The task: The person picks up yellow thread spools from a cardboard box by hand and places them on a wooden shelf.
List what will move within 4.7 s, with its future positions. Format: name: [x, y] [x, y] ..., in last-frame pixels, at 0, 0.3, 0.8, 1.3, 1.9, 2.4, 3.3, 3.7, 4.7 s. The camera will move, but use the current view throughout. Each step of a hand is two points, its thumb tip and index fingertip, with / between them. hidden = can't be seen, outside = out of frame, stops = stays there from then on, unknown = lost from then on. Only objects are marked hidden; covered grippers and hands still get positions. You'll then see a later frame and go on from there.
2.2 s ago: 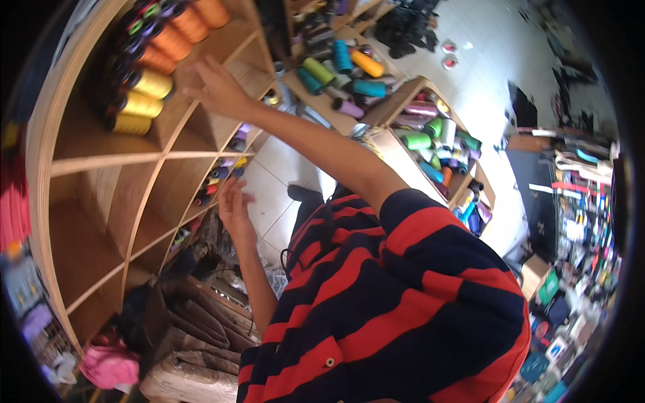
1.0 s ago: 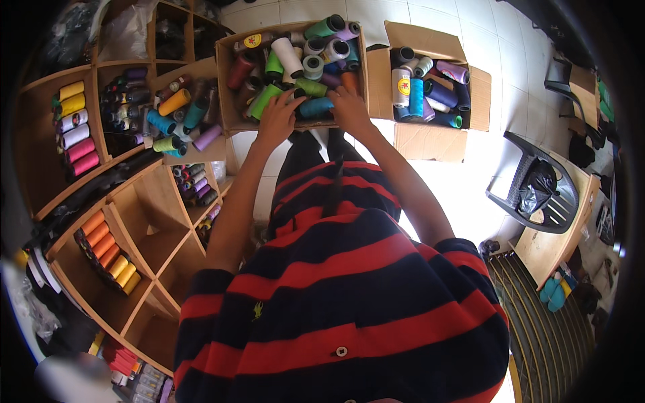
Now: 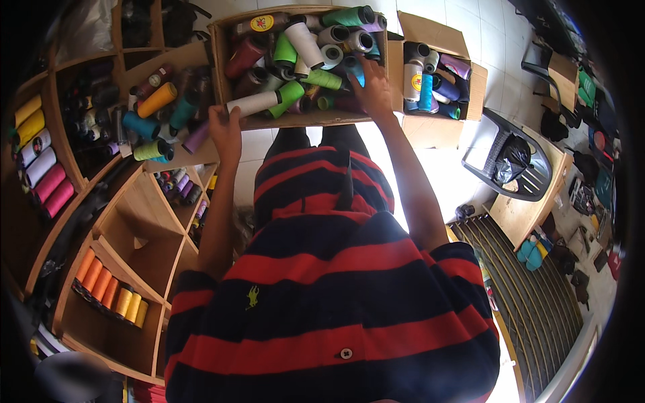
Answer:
white thread spool: [304, 45] [304, 45] [355, 77] [341, 95] [351, 92] [353, 91] hidden hidden hidden
light grey thread spool: [254, 103] [306, 100] [306, 100] [306, 100] [306, 100] [306, 100] [306, 100] [306, 100] hidden
bright green thread spool: [285, 49] [285, 49] [285, 49] [285, 49] [285, 49] [285, 49] [276, 76] [274, 75] [270, 73]
beige thread spool: hidden hidden [302, 51] [302, 51] [302, 51] [302, 51] [302, 51] [291, 48] [265, 44]
dark green thread spool: [348, 16] [348, 16] [348, 16] [348, 16] [349, 24] [332, 98] [332, 98] [332, 98] hidden
mauve thread spool: [374, 22] [374, 22] [374, 22] [374, 22] [374, 22] [374, 22] [332, 83] [318, 75] [318, 75]
maroon spool with yellow label: [244, 57] [244, 57] [244, 59] [249, 64] [272, 74] [272, 74] hidden hidden hidden
brown spool with yellow label: [261, 23] [261, 23] [261, 23] [261, 23] [261, 23] [265, 54] hidden hidden hidden
small teal thread spool: [354, 71] [331, 75] [334, 73] [336, 72] [339, 71] [339, 71] [339, 71] hidden hidden
left hand: [238, 109]/[229, 107] [277, 112]/[274, 99] [256, 105]/[252, 96] [264, 77]/[251, 59] [271, 54]/[258, 30] [257, 57]/[264, 44] [281, 70]/[273, 60] [303, 61]/[291, 34] [257, 51]/[251, 38]
right hand: [351, 76]/[358, 56] [321, 73]/[333, 49] [370, 85]/[374, 71] [353, 78]/[340, 61] [358, 37]/[367, 20] [344, 90]/[349, 75] [347, 101]/[338, 74] [330, 56]/[333, 34] [337, 105]/[345, 84]

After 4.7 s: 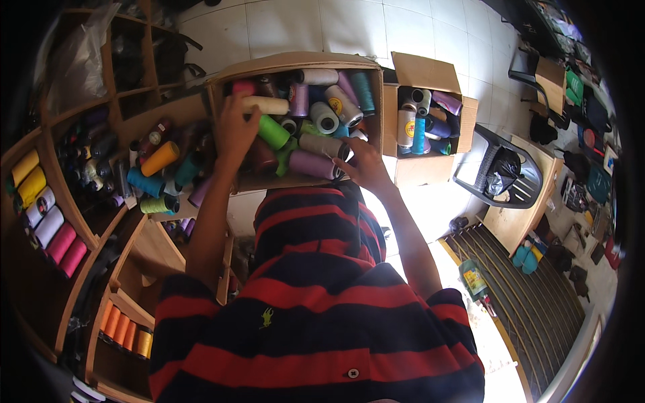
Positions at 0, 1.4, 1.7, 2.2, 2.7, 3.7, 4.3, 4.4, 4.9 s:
lilac spool with round label: [446, 102] [446, 102] [446, 101] [448, 104] [463, 115] hidden [323, 89] stops
pale green thread spool: hidden [426, 102] [426, 102] [426, 102] [426, 102] [426, 102] [431, 103] [426, 109] [351, 129]
navy thread spool: hidden [422, 124] [422, 124] [429, 133] [435, 139] hidden hidden hidden hidden
black thread spool: hidden hidden hidden hidden hidden [423, 99] [391, 101] [351, 112] [322, 122]
left hand: [256, 108]/[249, 94] [421, 119]/[425, 110] [421, 134]/[435, 114] [422, 142]/[435, 117] [444, 155]/[437, 114] [382, 118]/[383, 99] [389, 115]/[377, 95] [358, 126]/[340, 109] [342, 138]/[335, 124]
right hand: [336, 162]/[343, 139] [446, 126]/[446, 121] [448, 116]/[456, 106] [454, 113]/[460, 109] [477, 122]/[474, 119] [383, 140]/[383, 132] [427, 107]/[430, 101] [423, 110]/[424, 105] [374, 129]/[372, 118]

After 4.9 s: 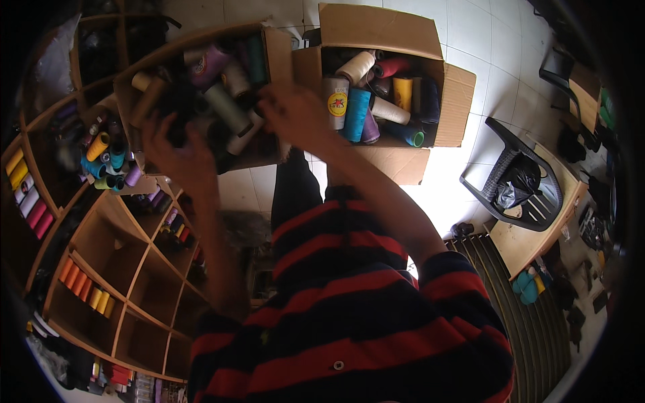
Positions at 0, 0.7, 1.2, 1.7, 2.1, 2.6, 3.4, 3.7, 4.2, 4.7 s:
grey spool with yellow label: [336, 103] [327, 101] [196, 135] [162, 143] [170, 126] [192, 55] stops
turquoise thread spool: [356, 114] [389, 100] [296, 77] [244, 81] stops
purple spool with round label: [370, 126] [370, 126] [370, 126] [370, 126] [370, 126] [370, 126] [379, 108] [416, 88] [401, 72] [404, 73]
steel blue thread spool: hidden hidden hidden [333, 120] [332, 110] [345, 116] [326, 60] [364, 68] [350, 73] [350, 73]
cream thread spool: [356, 66] [356, 66] [356, 66] [356, 66] [356, 66] [378, 71] [382, 82] stops
off-white thread spool: hidden hidden hidden hidden hidden hidden [362, 130] [362, 130] [362, 129] [374, 124]
left hand: [197, 125]/[176, 112] [327, 131]/[340, 78] [152, 169]/[192, 105] [169, 142]/[143, 137] [207, 123]/[167, 107] [309, 113]/[299, 87] [346, 83]/[311, 44] [373, 77]/[347, 44] [355, 120]/[343, 112] [414, 146]/[400, 130]
right hand: [264, 108]/[266, 93] [411, 101]/[410, 99] [298, 102]/[301, 91] [260, 112]/[269, 96] [323, 108]/[320, 93] [388, 92]/[392, 71] [383, 107]/[383, 94] [422, 85]/[420, 75] [395, 77]/[409, 67] [403, 77]/[413, 67]

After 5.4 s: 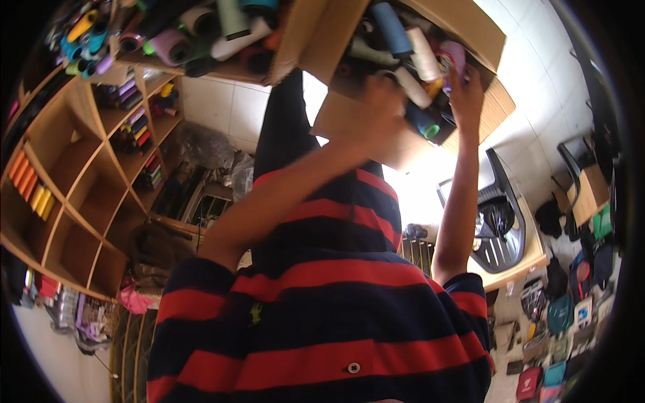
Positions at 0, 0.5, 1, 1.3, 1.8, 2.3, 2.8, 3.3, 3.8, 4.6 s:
purple spool with round label: [453, 65] [409, 83] [397, 101] stops
cream thread spool: [422, 54] [422, 54] [406, 33] [400, 33] [398, 25] [404, 24] [394, 25] stops
off-white thread spool: [384, 81] [360, 76] [373, 90] hidden hidden hidden hidden hidden hidden hidden
golden yellow thread spool: [437, 78] [437, 78] [437, 78] [437, 78] [437, 78] [431, 79] [431, 107] stops
red thread spool: [440, 48] [440, 48] [440, 48] [440, 48] [440, 48] [435, 57] [430, 67] [424, 77] [413, 78] [413, 78]
left hand: [398, 118]/[402, 97] [358, 78]/[362, 51] [415, 78]/[431, 74] [379, 75]/[391, 72] [391, 75]/[397, 65] [399, 65]/[414, 54] [409, 54]/[425, 42] [406, 55]/[425, 51] [392, 39]/[406, 34] [395, 51]/[400, 42]
right hand: [451, 68]/[461, 67] [404, 100]/[422, 79] [406, 113]/[420, 104] [433, 105]/[460, 101] [388, 109]/[395, 98] [431, 82]/[440, 69] [430, 132]/[427, 119] [426, 121]/[432, 112] [440, 62]/[447, 52] [403, 42]/[412, 31]

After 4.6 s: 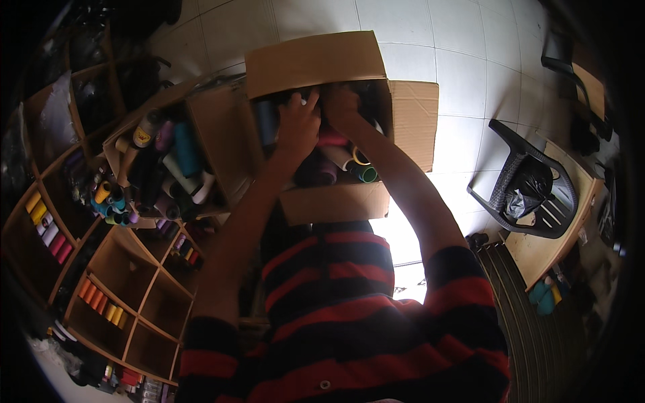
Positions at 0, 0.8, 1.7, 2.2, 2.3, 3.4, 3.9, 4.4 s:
yellow thread spool: hidden hidden [278, 180] [176, 284] [169, 297] [144, 323] [129, 316] [109, 307]
yellow thread spool: hidden hidden [288, 226] [181, 304] [171, 314] [136, 329] [121, 319] [103, 310]
left hand: [312, 124]/[311, 114] [320, 128]/[311, 117] [304, 204]/[297, 160] [189, 283]/[184, 258] [175, 294]/[169, 275] [139, 316]/[137, 309] [122, 308]/[122, 303] [106, 301]/[108, 299]
right hand: [327, 103]/[328, 87] [356, 115]/[337, 99] [307, 170]/[293, 153] [176, 394]/[167, 393] outside outside outside [110, 296]/[103, 292]

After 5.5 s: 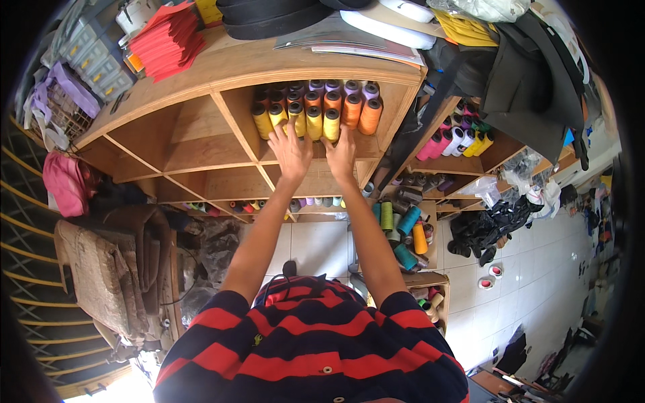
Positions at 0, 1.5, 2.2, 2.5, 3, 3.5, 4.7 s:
yellow thread spool: [314, 123] [282, 197] [320, 172] [344, 137] [337, 124] hidden [468, 389]
yellow thread spool: [332, 125] [319, 122] [313, 122] stops
left hand: [306, 135]/[294, 117] [280, 200]/[273, 193] [314, 167]/[309, 158] [293, 153]/[291, 145] [293, 151]/[290, 140] [315, 190]/[318, 183] [401, 325]/[405, 325]
right hand: [322, 138]/[337, 125] [307, 138]/[326, 124] [315, 186]/[321, 166] [331, 150]/[345, 139] [323, 136]/[341, 122] [353, 221]/[354, 216] outside

